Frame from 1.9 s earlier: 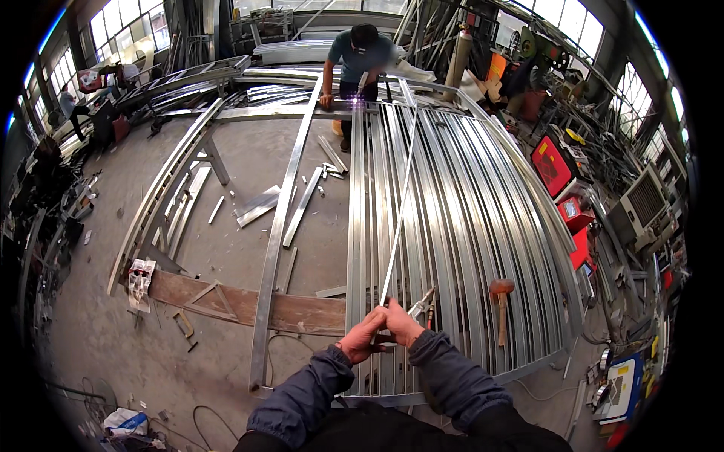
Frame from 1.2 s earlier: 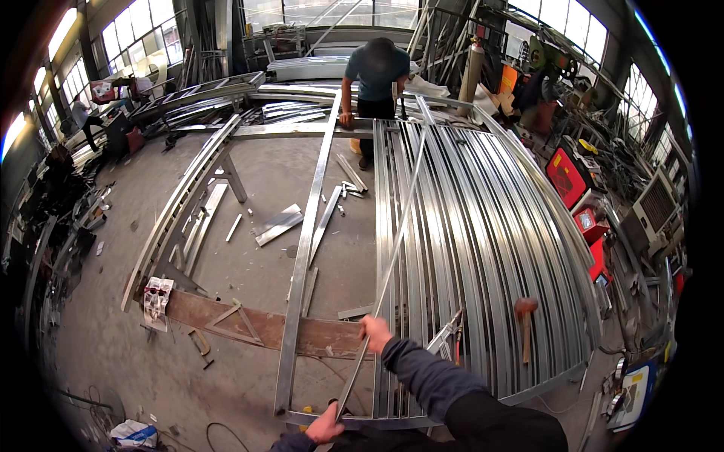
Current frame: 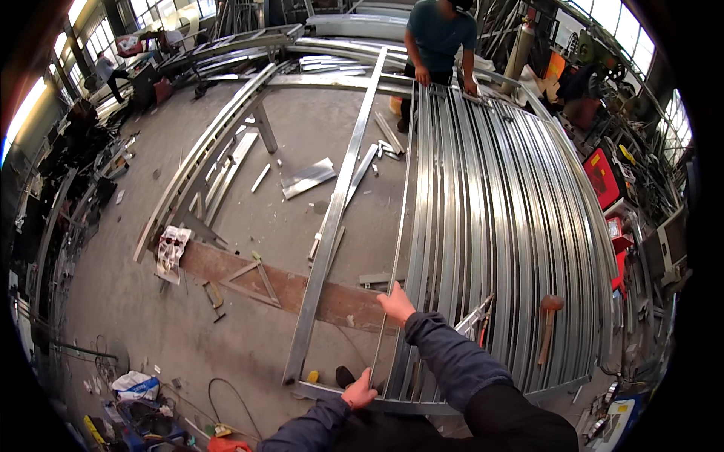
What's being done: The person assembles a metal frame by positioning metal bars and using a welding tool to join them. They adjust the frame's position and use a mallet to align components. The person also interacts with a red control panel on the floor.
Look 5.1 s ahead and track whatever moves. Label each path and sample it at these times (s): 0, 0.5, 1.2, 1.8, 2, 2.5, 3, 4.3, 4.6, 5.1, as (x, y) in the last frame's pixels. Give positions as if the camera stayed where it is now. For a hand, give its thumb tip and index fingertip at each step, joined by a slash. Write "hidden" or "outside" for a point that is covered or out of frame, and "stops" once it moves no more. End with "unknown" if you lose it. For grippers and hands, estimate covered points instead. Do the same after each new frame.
thin long metal rod: (404, 203) (393, 243) (391, 246) (392, 256) (392, 258) (397, 260) (398, 257) (402, 244) (397, 250) (399, 256)
short metal spacer bar: hidden (432, 349) (425, 344) (423, 355) (423, 355) (402, 346) (401, 346) (410, 348) stops
right hand: (382, 295)/(387, 288) (419, 407)/(416, 399) (430, 355)/(429, 347) (431, 357)/(429, 352) (428, 362)/(428, 353) (403, 353)/(400, 342) (403, 353)/(399, 341) (460, 367)/(476, 350) (453, 348)/(473, 327) (462, 339)/(480, 321)

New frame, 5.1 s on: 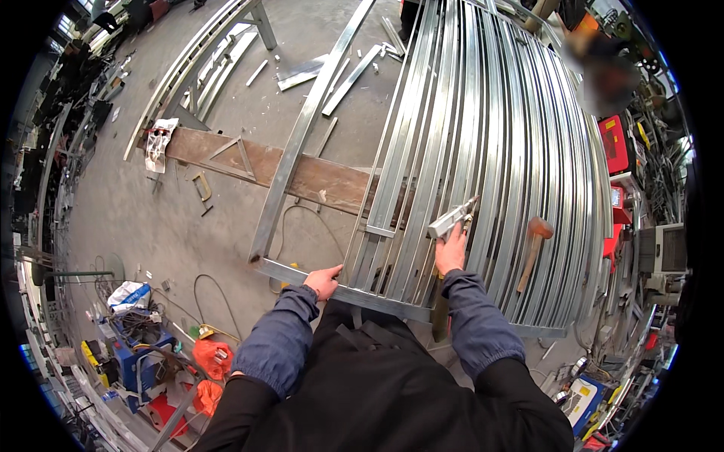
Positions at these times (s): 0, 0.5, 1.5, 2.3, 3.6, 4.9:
thin long metal rod: (381, 136) (380, 141) (378, 157) (375, 162) (373, 168) (373, 171)
silver welding gun with yellow-taped handle: (449, 220) (407, 304) (358, 329) (358, 325) (357, 321) (356, 319)
left hand: (334, 282)/(339, 265) (344, 269)/(343, 266) (350, 271)/(344, 273) (347, 264)/(349, 265) stops
right hand: (438, 238)/(460, 223) (414, 326)/(424, 294) (369, 354)/(370, 322) (364, 349)/(366, 315) (363, 345)/(364, 312) (363, 342)/(363, 310)

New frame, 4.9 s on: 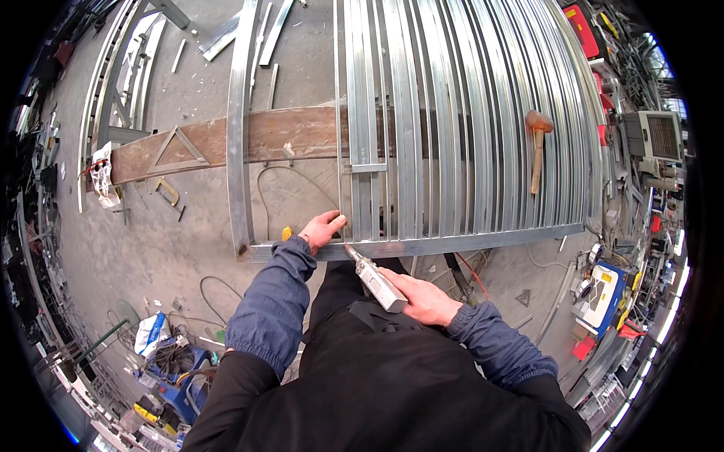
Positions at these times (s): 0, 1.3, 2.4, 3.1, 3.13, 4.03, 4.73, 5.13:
thin long metal rod: (337, 102) hidden (337, 100) (336, 100) (337, 99) (344, 17) stops
silver welding gun with yellow-taped handle: (380, 285) (378, 287) (380, 286) (380, 285) (380, 285) (470, 128) (462, 125) (463, 124)
right hand: (394, 302)/(382, 266) (400, 304)/(380, 267) (399, 304)/(380, 266) (402, 303)/(380, 266) (402, 303)/(380, 266) (460, 151)/(473, 123) (451, 148)/(460, 125) (522, 177)/(539, 170)

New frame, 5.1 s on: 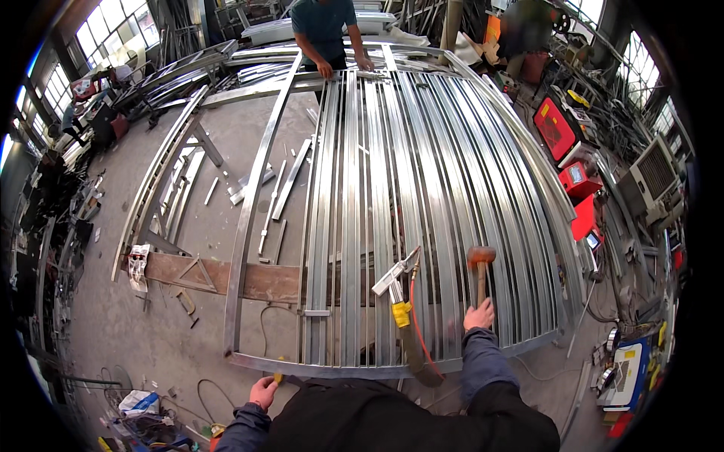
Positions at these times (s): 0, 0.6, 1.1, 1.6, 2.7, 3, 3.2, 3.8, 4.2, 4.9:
orange mallet with wooden handle: (482, 275) (455, 270) (430, 284) stops
left hand: (276, 382)/(273, 377) (278, 373)/(276, 368) (269, 367)/(270, 361) (327, 355)/(330, 342) (353, 359)/(351, 334) (348, 366)/(338, 350) (346, 365)/(342, 346) (243, 333)/(245, 329) (235, 300)/(247, 300) (259, 271)/(249, 264)
right hand: (472, 308)/(489, 296) (447, 299)/(454, 297) (427, 318)/(440, 314) (476, 364)/(483, 363) (536, 295)/(540, 295) (522, 292)/(527, 289) (496, 285)/(497, 285) (408, 321)/(415, 315) (422, 328)/(434, 323) (413, 347)/(427, 333)

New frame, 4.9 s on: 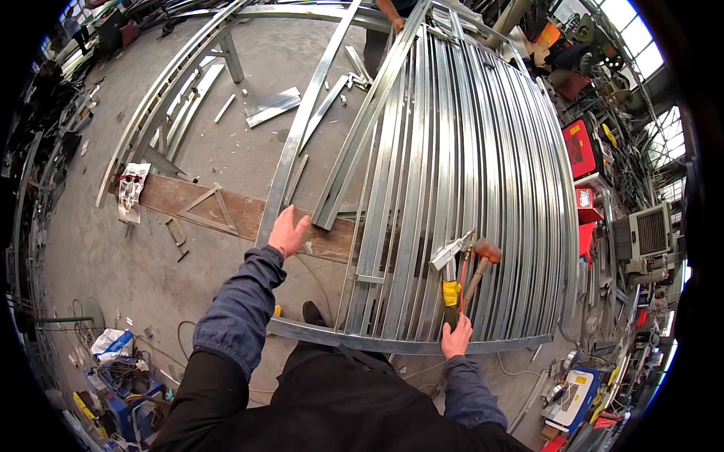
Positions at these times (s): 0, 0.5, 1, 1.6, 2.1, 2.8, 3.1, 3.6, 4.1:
long wide steel bars: (371, 111) (360, 135) (348, 139) (340, 140) (342, 148) (338, 158) (338, 160) (339, 163) (336, 180)
left hand: (307, 218)/(290, 205) (333, 255)/(308, 227) (320, 293)/(294, 271) (317, 302)/(295, 288) (314, 309)/(290, 289) (304, 301)/(290, 308) (304, 300)/(292, 308) (307, 301)/(294, 307) (309, 311)/(295, 301)
right hand: (447, 325)/(463, 313) (447, 325)/(461, 312) (447, 322)/(462, 308) (446, 321)/(460, 309) (447, 320)/(461, 308) (446, 320)/(460, 307) (447, 320)/(461, 307) (446, 320)/(460, 307) (435, 318)/(443, 302)

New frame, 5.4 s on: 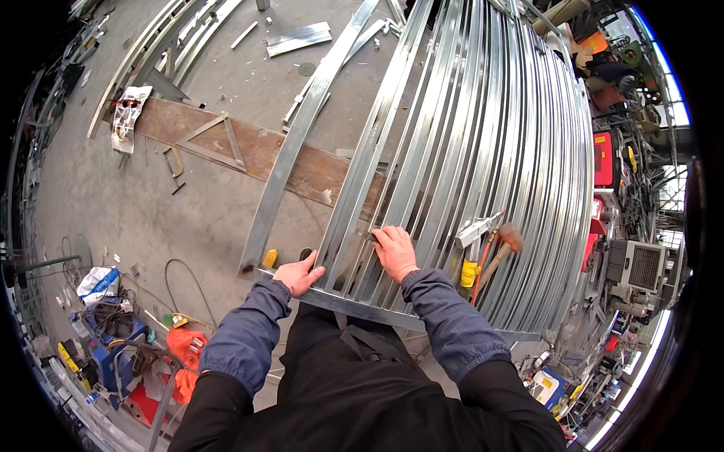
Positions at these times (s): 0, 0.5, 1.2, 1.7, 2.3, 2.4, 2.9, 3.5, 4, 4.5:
silver welding gun with yellow-taped handle: (473, 232) (473, 232) (473, 232) (473, 232) (471, 228) (472, 229) (477, 231) (395, 332) (361, 340) (361, 339)
long wide steel bars: (371, 130) (378, 127) (378, 125) (376, 138) (371, 143) (375, 142) (374, 137) (376, 139) stops
left hand: (323, 270)/(312, 252) (330, 269)/(317, 249) (335, 262)/(320, 241) (326, 270)/(314, 260) (314, 262)/(308, 261) (323, 272)/(308, 267) stops
right hand: (375, 244)/(374, 233) (379, 242)/(377, 231) (377, 242)/(374, 231) (389, 256)/(392, 233) (461, 265)/(478, 254) (461, 262)/(479, 250) (465, 248)/(484, 237) (391, 354)/(398, 335) (367, 361)/(369, 347) (363, 360)/(369, 349)

